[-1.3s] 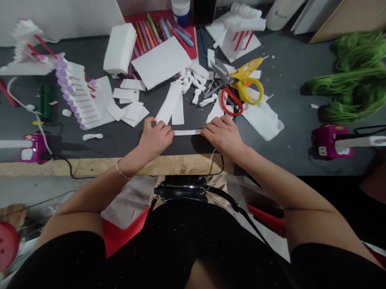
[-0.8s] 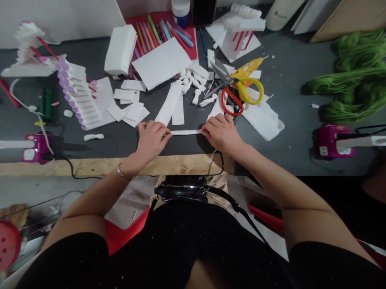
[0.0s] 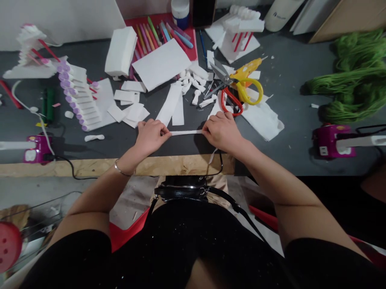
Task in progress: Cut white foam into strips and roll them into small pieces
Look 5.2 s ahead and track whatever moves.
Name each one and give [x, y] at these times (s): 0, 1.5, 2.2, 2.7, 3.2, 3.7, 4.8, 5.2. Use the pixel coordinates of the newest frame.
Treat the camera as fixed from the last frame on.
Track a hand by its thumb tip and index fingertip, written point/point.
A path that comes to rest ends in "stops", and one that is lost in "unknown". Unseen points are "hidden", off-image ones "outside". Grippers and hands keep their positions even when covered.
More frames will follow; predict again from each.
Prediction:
narrow white foam strip: [187, 132] [193, 99] [206, 103] [202, 105] [206, 96] [206, 102] [190, 128] [190, 128]
left hand: [170, 133]/[166, 139] [178, 117]/[171, 120] [187, 126]/[187, 127] [192, 117]/[190, 119] [196, 113]/[189, 115] [189, 110]/[183, 109] [182, 128]/[183, 129] [180, 127]/[181, 129]
right hand: [204, 129]/[205, 131] [210, 109]/[214, 101] [193, 108]/[199, 117] [195, 108]/[198, 116] [195, 109]/[193, 108] [194, 108]/[193, 117] [197, 128]/[196, 128] [199, 126]/[199, 128]

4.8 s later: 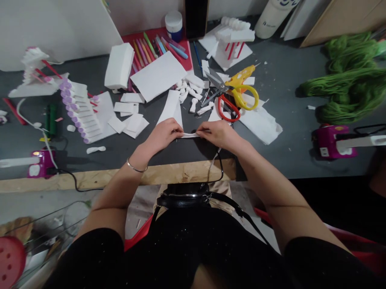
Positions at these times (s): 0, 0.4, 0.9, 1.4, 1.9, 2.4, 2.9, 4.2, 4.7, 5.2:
narrow white foam strip: [190, 136] [190, 135] [189, 135] [190, 134] [185, 136] [193, 134] [197, 134] [204, 132] [204, 133] [199, 132]
left hand: [182, 135]/[183, 136] [180, 135]/[181, 136] [174, 135]/[177, 138] [173, 137]/[178, 137] [167, 137]/[171, 138] [184, 143]/[191, 135] [187, 143]/[191, 135] [195, 133]/[196, 134] [200, 136]/[195, 133] [191, 132]/[193, 130]
right hand: [197, 135]/[195, 135] [199, 133]/[199, 134] [203, 134]/[201, 138] [204, 137]/[199, 136] [206, 138]/[197, 135] [202, 139]/[194, 135] [213, 141]/[203, 132] [213, 127]/[209, 132] [215, 132]/[208, 133] [206, 129]/[205, 129]

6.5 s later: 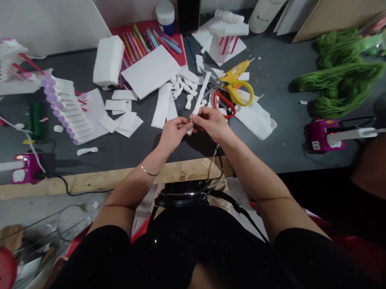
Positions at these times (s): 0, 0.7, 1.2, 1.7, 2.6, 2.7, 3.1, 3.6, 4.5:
narrow white foam strip: [199, 102] [205, 100] [209, 98] [211, 98] [208, 96] [209, 96] [207, 96] [201, 99] [202, 98]
left hand: [200, 121]/[191, 128] [193, 129]/[196, 129] [194, 128]/[194, 128] [195, 126]/[190, 130] [197, 128]/[192, 128] [195, 129]/[195, 128] [194, 126]/[192, 128] stops
right hand: [189, 114]/[196, 121] [193, 108]/[201, 120] [189, 117]/[193, 121] [187, 121]/[196, 122] [190, 120]/[198, 121] [191, 119]/[198, 121] [189, 120]/[197, 123] [187, 124]/[195, 128] [187, 124]/[195, 126]

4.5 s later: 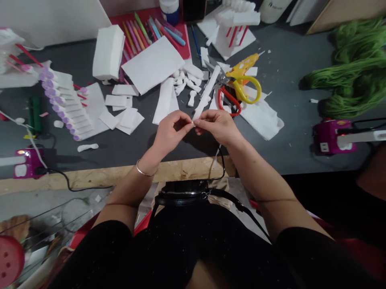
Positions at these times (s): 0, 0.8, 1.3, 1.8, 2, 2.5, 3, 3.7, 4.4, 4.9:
narrow white foam strip: [206, 95] [202, 100] [205, 97] [203, 99] [203, 103] [200, 103] [205, 101] [204, 104] [210, 105] [212, 106]

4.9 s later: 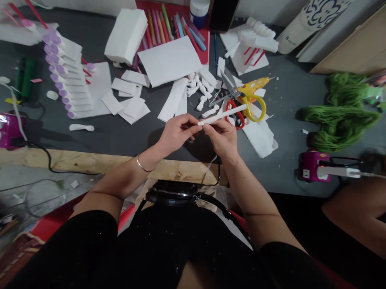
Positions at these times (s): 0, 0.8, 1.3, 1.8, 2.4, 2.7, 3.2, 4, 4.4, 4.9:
narrow white foam strip: [223, 115] [217, 123] [210, 128] [210, 126] [206, 127] [203, 119] [208, 76] [205, 60] stops
left hand: [207, 129]/[199, 130] [204, 125]/[199, 124] [200, 125]/[200, 126] [200, 125]/[200, 124] [197, 123]/[197, 123] [193, 116]/[196, 115] [197, 74]/[203, 72] [199, 61]/[203, 57] [200, 58]/[199, 57] [198, 57]/[198, 60]
right hand: [201, 127]/[200, 124] [218, 124]/[213, 116] [202, 124]/[202, 126] [201, 125]/[201, 126] [200, 124]/[199, 128] [198, 118]/[195, 120] [203, 76]/[198, 80] [203, 62]/[201, 69] [203, 65]/[198, 71] [201, 66]/[194, 68]

